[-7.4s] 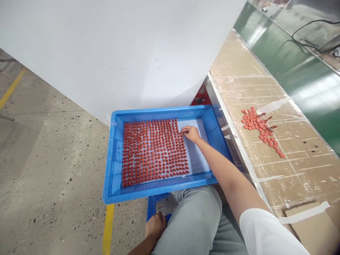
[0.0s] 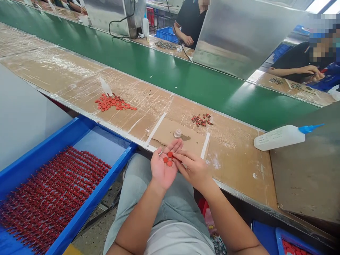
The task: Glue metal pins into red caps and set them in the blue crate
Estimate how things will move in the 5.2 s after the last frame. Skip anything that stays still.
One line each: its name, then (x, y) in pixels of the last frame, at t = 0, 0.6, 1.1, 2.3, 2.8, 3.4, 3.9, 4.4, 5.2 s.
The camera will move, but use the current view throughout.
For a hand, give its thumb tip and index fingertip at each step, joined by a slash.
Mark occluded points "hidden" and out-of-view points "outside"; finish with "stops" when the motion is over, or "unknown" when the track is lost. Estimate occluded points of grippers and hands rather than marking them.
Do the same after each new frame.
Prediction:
handful of red caps: (167, 161) (168, 162) hidden (156, 146) (162, 150) hidden hidden hidden hidden
round red cap: (170, 154) (178, 160) (186, 157) (158, 131) (166, 137) (184, 146) (183, 146) (182, 146) (166, 139)
small reddish metal pin: hidden hidden hidden (213, 126) (208, 126) (191, 137) (189, 142) (189, 142) (183, 128)
left hand: (163, 146)/(176, 140) (169, 149)/(174, 143) (184, 157)/(189, 152) (156, 133)/(156, 128) (165, 139)/(165, 135) (182, 148)/(184, 142) (181, 148)/(183, 143) (180, 148)/(182, 143) (165, 140)/(165, 137)
right hand: (177, 164)/(170, 155) (183, 161)/(184, 155) (190, 157)/(191, 151) (210, 128)/(208, 126) (210, 128)/(210, 125) (191, 141)/(190, 136) (192, 146)/(188, 140) (193, 146)/(188, 140) (181, 130)/(180, 127)

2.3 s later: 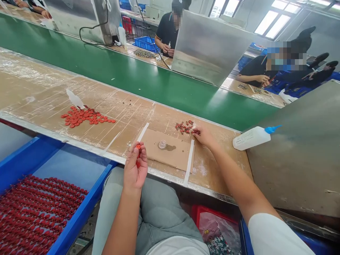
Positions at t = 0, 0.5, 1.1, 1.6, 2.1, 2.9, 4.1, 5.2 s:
handful of red caps: (138, 163) (146, 167) hidden hidden hidden hidden hidden hidden
round red cap: (139, 147) (148, 151) (169, 160) (167, 160) (167, 159) (149, 153) (149, 153) (155, 154)
small reddish metal pin: (195, 132) (191, 134) (174, 150) (172, 155) (172, 155) (166, 139) (166, 139) (159, 151)
left hand: (137, 149)/(137, 143) (147, 154)/(147, 149) (167, 161)/(168, 155) (165, 162)/(167, 156) (165, 162)/(166, 156) (148, 155)/(148, 151) (149, 156)/(149, 151) (154, 157)/(154, 152)
right hand: (193, 134)/(192, 132) (193, 136)/(192, 133) (175, 154)/(173, 149) (176, 159)/(171, 153) (177, 159)/(171, 154) (165, 141)/(163, 138) (165, 142)/(164, 138) (160, 155)/(160, 149)

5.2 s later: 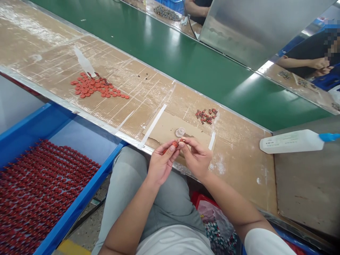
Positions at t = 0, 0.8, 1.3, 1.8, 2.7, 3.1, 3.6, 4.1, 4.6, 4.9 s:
small reddish metal pin: (181, 141) (179, 141) (179, 141) (179, 142) (180, 144) (180, 144) (181, 146) (184, 148) stops
left hand: (175, 147)/(174, 141) (173, 147)/(173, 141) (174, 147)/(172, 141) (174, 148)/(173, 142) (177, 152)/(173, 144) (176, 151)/(173, 145) (175, 150)/(172, 146) (178, 154)/(174, 149) stops
right hand: (181, 146)/(183, 139) (180, 145)/(180, 140) (179, 146)/(180, 140) (179, 147)/(180, 141) (181, 149)/(181, 144) (180, 150)/(181, 144) (179, 150)/(182, 146) (182, 152)/(185, 147) (181, 150)/(185, 144) (181, 150)/(184, 143)

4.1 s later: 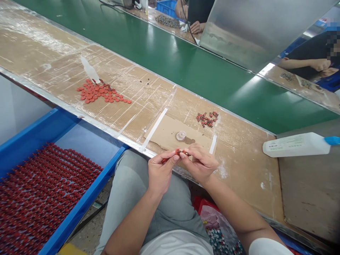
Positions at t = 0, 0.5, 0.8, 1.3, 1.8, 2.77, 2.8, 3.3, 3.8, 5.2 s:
handful of red caps: (164, 161) (164, 160) (164, 159) (164, 158) (167, 160) (172, 163) (172, 163) (176, 162) (177, 164) hidden
round red cap: (177, 152) (176, 151) (176, 151) (177, 151) (179, 154) (228, 138) (231, 138) (236, 138) stops
small reddish metal pin: (183, 152) (183, 150) (184, 149) (183, 147) (185, 149) (234, 137) (237, 137) (242, 137) (238, 136) (238, 136)
left hand: (178, 157)/(174, 153) (178, 156)/(174, 152) (178, 155)/(174, 151) (175, 153)/(174, 152) (177, 154)/(175, 153) (172, 151)/(181, 146) (173, 151)/(182, 146) (178, 152)/(187, 146) (177, 150)/(188, 144) (188, 159)/(190, 152)
right hand: (181, 155)/(185, 151) (181, 154)/(185, 148) (181, 154)/(184, 147) (182, 152)/(185, 144) (182, 154)/(185, 144) (231, 137)/(233, 135) (233, 137)/(235, 135) (239, 138)/(243, 135) (226, 148)/(228, 143) (191, 155)/(192, 146)

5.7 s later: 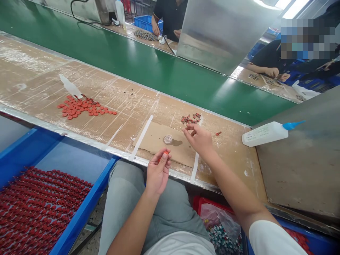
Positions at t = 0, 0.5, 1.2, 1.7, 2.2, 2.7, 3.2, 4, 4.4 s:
small reddish metal pin: hidden hidden (181, 123) (179, 132) (172, 134) (173, 136) (173, 137) (175, 143) (170, 147)
right hand: (185, 131)/(186, 128) (182, 123)/(182, 123) (181, 125)/(179, 124) (179, 132)/(179, 128) (173, 137)/(174, 131) (171, 137)/(171, 134) (170, 138)/(169, 136) (175, 145)/(177, 141) (170, 151)/(171, 147)

